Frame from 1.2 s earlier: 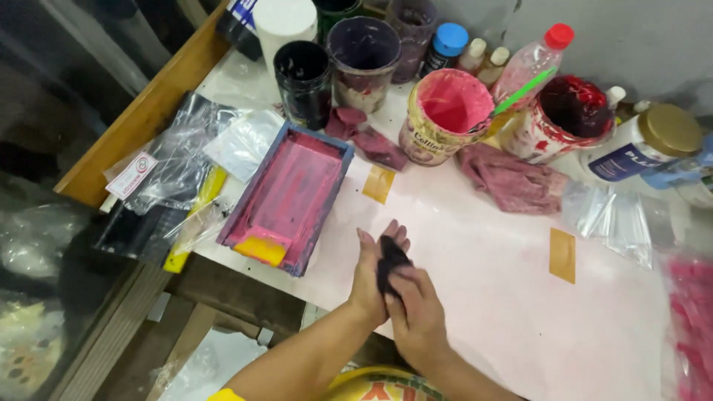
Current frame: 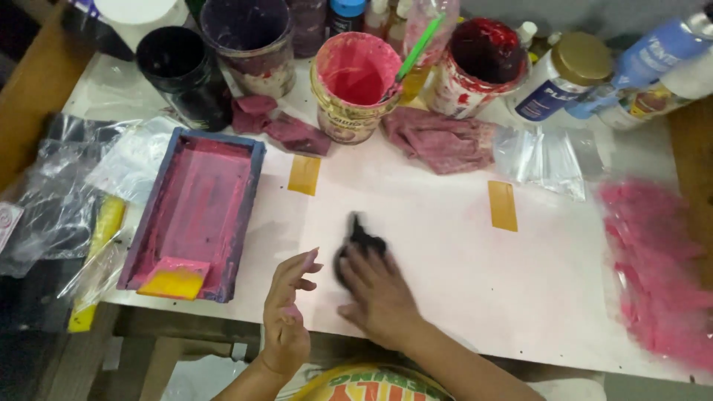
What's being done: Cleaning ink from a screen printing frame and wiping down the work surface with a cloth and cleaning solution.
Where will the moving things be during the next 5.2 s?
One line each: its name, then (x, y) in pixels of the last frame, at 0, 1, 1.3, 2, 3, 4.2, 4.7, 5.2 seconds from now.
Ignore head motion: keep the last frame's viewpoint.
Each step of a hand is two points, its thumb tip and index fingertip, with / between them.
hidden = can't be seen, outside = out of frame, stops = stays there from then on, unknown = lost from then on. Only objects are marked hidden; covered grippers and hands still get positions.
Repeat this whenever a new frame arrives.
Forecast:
black cloth: (359, 252) (486, 203) (557, 254) (545, 328) (522, 294) (487, 265) (391, 191) (285, 234)
left hand: (286, 312)/(313, 259) (308, 297)/(313, 259) (307, 297)/(309, 259) (308, 310)/(305, 254) (309, 315)/(315, 265) (307, 308)/(324, 286) (314, 320)/(325, 285) (309, 379)/(317, 313)
right hand: (348, 311)/(355, 265) (445, 235)/(469, 205) (510, 278)/(536, 251) (503, 365)/(524, 326) (490, 338)/(505, 297) (455, 307)/(471, 269) (362, 243)/(373, 200) (283, 284)/(265, 249)

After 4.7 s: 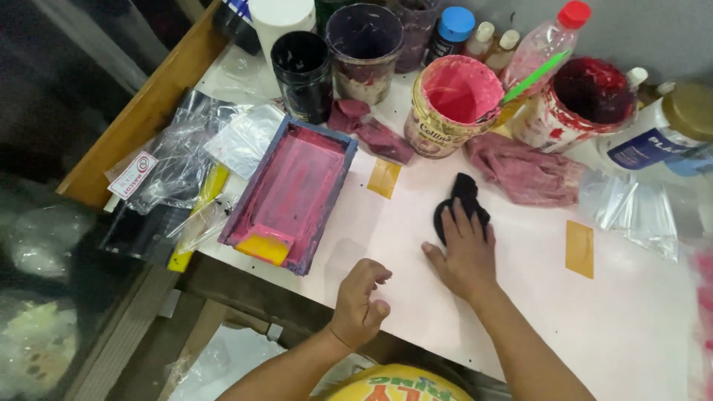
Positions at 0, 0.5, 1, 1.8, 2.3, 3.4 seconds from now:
black cloth: (461, 208) (354, 228) (613, 376) (473, 279) (493, 276) (451, 219)
large pink ink-stained rag: (525, 173) (525, 173) (525, 173) (525, 173) (525, 173) (494, 181)
left hand: (385, 307)/(391, 280) (379, 356)/(388, 301) (376, 292)/(389, 271) (483, 279)/(476, 253) (490, 249)/(491, 258) (448, 199)/(447, 197)
right hand: (423, 252)/(440, 214) (344, 273)/(333, 238) (566, 395)/(589, 365) (493, 259)/(484, 279) (483, 302)/(495, 271) (453, 210)/(462, 180)

